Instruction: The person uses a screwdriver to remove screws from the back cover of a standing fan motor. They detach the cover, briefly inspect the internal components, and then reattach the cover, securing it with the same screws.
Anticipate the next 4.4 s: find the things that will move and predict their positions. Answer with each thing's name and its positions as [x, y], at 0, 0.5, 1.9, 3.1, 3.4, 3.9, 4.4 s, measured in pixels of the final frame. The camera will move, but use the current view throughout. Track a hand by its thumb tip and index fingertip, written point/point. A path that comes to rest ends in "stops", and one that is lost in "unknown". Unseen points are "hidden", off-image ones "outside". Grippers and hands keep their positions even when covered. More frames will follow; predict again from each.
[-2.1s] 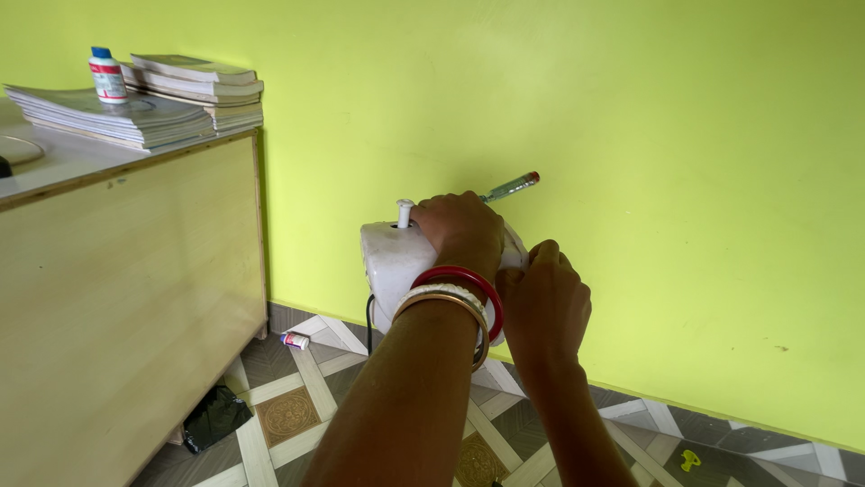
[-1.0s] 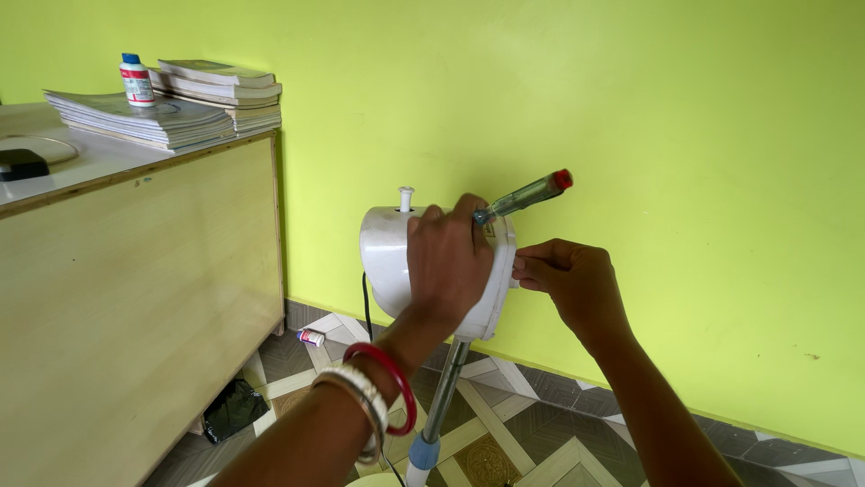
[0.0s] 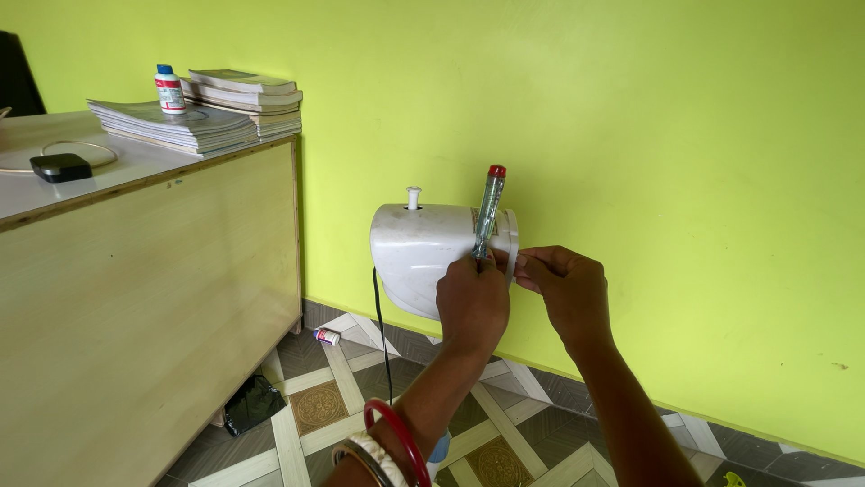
green screwdriver with red cap: [488, 215] [496, 214] [479, 252] [486, 243] [477, 237] [466, 223] [478, 220]
white standing fan motor head: [443, 258] [447, 257] [455, 252] [506, 260] stops
left hand: [487, 257]/[502, 269] [491, 253]/[505, 265] [488, 276]/[469, 248] [495, 263]/[459, 246] [488, 262]/[459, 252] [481, 258]/[469, 253] [484, 264]/[473, 258]
right hand: [527, 259]/[519, 255] [529, 257]/[522, 255] [533, 283]/[543, 295] [543, 267]/[563, 253] [539, 264]/[562, 246] [483, 236]/[498, 226] [482, 249]/[508, 231]

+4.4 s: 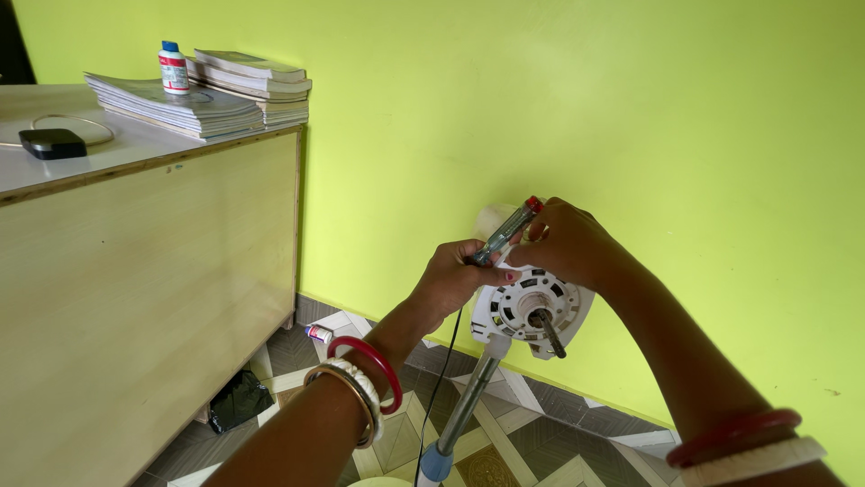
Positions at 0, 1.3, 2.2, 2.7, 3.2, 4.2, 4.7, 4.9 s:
green screwdriver with red cap: [506, 231] [496, 222] [516, 223] [529, 231] [497, 272] [480, 282] [469, 277] [461, 276]
left hand: [510, 277]/[498, 270] [521, 283]/[514, 272] [527, 279]/[519, 273] [535, 286]/[533, 276] [512, 307]/[487, 298] [496, 321]/[489, 320] stops
right hand: [510, 262]/[536, 245] [531, 283]/[542, 264] [527, 264]/[535, 252] [545, 267]/[541, 255] [598, 286]/[616, 268] [495, 339]/[510, 339] [490, 341]/[504, 338] [490, 340]/[503, 341]

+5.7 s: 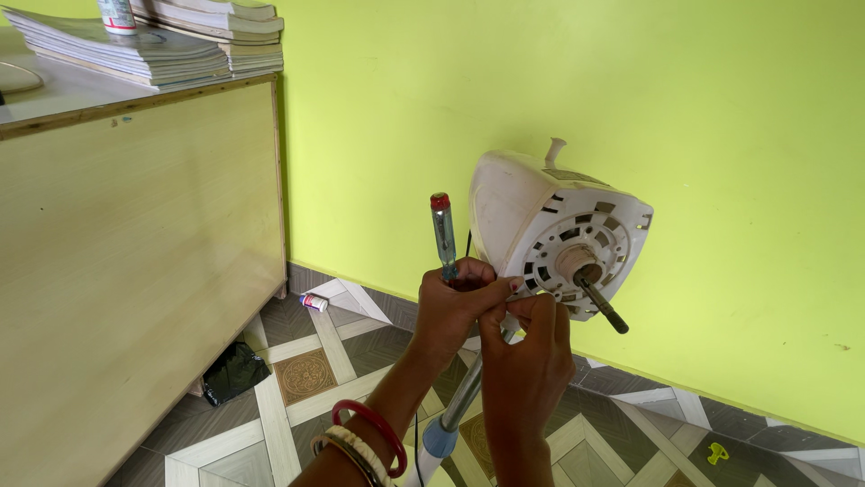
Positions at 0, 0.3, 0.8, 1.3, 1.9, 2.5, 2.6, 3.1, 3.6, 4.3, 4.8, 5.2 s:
green screwdriver with red cap: [445, 239] [442, 237] [439, 235] [448, 263] [457, 276] [477, 198] [475, 181] [519, 175] [539, 174] [550, 177] stops
white standing fan motor head: [556, 233] [555, 234] [557, 233] [558, 239] [551, 230] [532, 233] [533, 230] [531, 231] [534, 229] stops
left hand: [512, 282]/[492, 289] [511, 285]/[495, 289] [511, 285]/[494, 291] [520, 303]/[505, 311] [518, 296]/[497, 294] [513, 230]/[506, 231] [516, 222]/[515, 220] [533, 234]/[512, 223] [537, 236]/[520, 225] [534, 244]/[518, 228] [541, 246]/[527, 231] [554, 242]/[531, 234]
right hand: [497, 304]/[518, 313] [500, 309]/[523, 308] [498, 305]/[533, 296] [572, 329]/[600, 315] [662, 258]/[665, 243] [552, 219]/[551, 193] [553, 219]/[555, 193] [549, 217]/[561, 189] [548, 217]/[598, 194] [541, 225]/[577, 204] [545, 220]/[555, 195] [558, 222]/[610, 204]

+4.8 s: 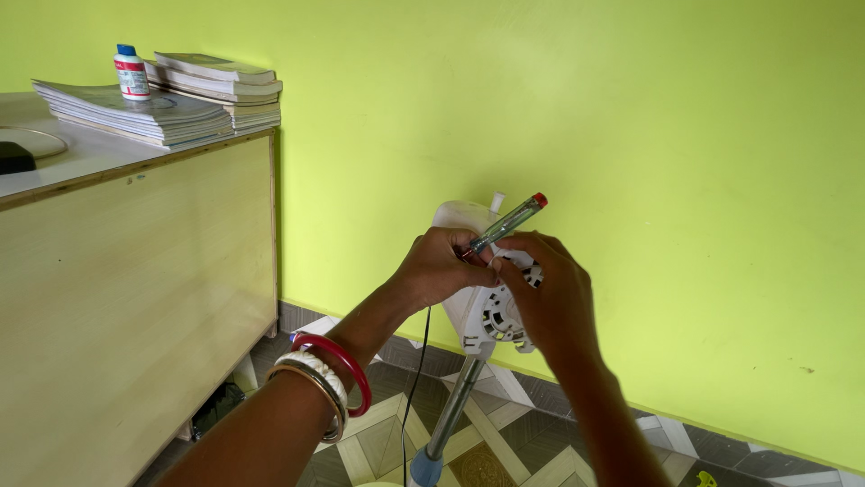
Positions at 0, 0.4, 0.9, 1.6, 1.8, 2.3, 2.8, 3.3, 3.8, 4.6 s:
green screwdriver with red cap: [504, 225] [508, 226] [512, 226] [516, 228] [514, 230] [506, 229] [483, 227] [460, 236] [442, 230] [575, 306]
white standing fan motor head: [493, 272] [498, 271] [490, 269] [483, 272] [482, 275] [478, 271] [483, 266] [480, 265] [471, 268] [488, 265]
left hand: [499, 283]/[488, 270] [510, 279]/[492, 272] [515, 278]/[496, 272] [516, 278]/[498, 269] [512, 283]/[495, 272] [502, 282]/[485, 270] [493, 284]/[478, 260] [493, 296]/[462, 276] [460, 254]/[465, 263] [493, 333]/[464, 324]
right hand: [497, 263]/[505, 241] [512, 263]/[555, 247] [520, 259]/[543, 253] [519, 266]/[546, 242] [519, 271]/[542, 240] [510, 273]/[524, 246] [501, 278]/[501, 249] [510, 292]/[501, 263] [490, 267]/[473, 248] [567, 322]/[548, 314]

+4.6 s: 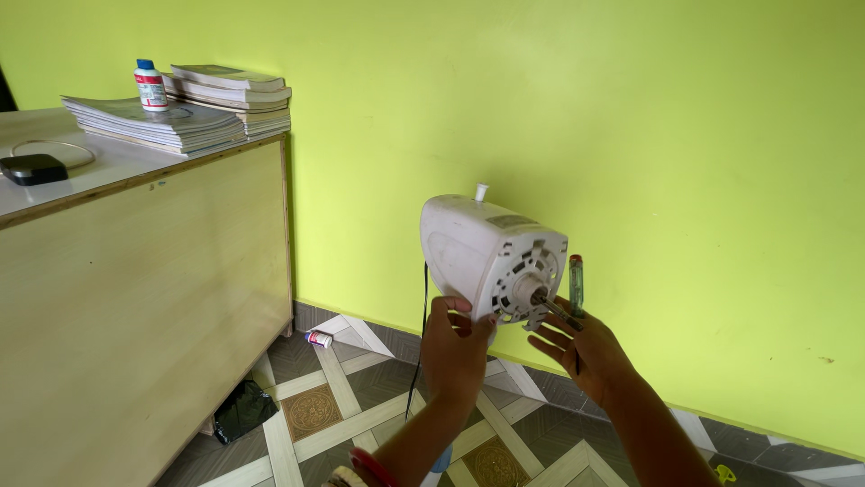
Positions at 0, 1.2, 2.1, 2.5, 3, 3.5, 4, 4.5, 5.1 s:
green screwdriver with red cap: [576, 295] [533, 218] [522, 219] [531, 220] [573, 233] [575, 222] [574, 212] [537, 229] [520, 240]
left hand: [495, 321]/[467, 313] [502, 270]/[483, 262] [497, 270]/[495, 255] [506, 265]/[486, 253] [498, 263]/[481, 260] [491, 250]/[478, 252] [495, 254]/[473, 254] [498, 266]/[474, 255] [496, 269]/[478, 258]
right hand: [569, 311]/[550, 304] [507, 231]/[530, 217] [511, 240]/[518, 229] [518, 238]/[524, 228] [547, 244]/[558, 257] [541, 237]/[557, 237] [537, 234]/[557, 232] [495, 251]/[561, 230] [493, 260]/[543, 222]

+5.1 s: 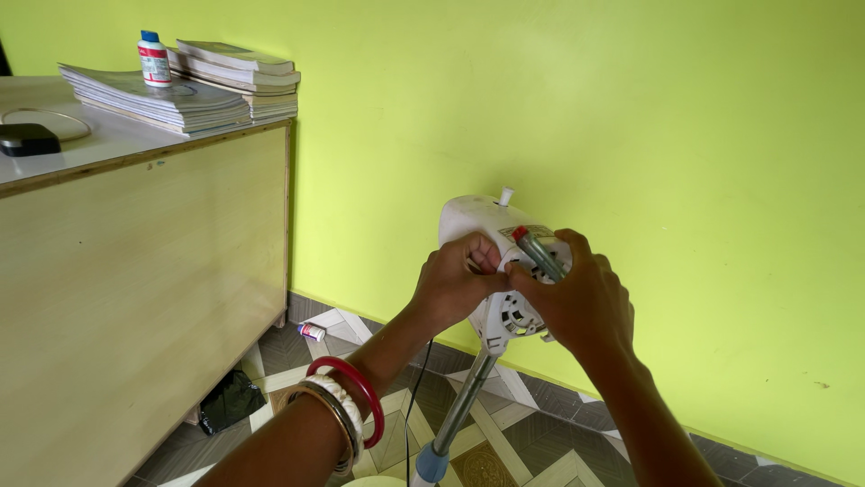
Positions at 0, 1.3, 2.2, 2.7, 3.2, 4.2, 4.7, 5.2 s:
green screwdriver with red cap: [541, 256] [550, 259] [618, 258] [655, 293] [629, 318] [599, 319] [636, 314] [626, 301]
left hand: [512, 285]/[494, 271] [522, 287]/[505, 271] [532, 288]/[509, 270] [539, 285]/[505, 271] [540, 281]/[503, 277] [543, 285]/[546, 231] [550, 284]/[548, 232] [551, 283]/[548, 232]
right hand: [512, 276]/[565, 237] [524, 277]/[566, 246] [590, 257]/[586, 250] [622, 253]/[589, 273] [592, 281]/[580, 292] [570, 276]/[565, 293] [602, 270]/[592, 285] [591, 262]/[583, 281]

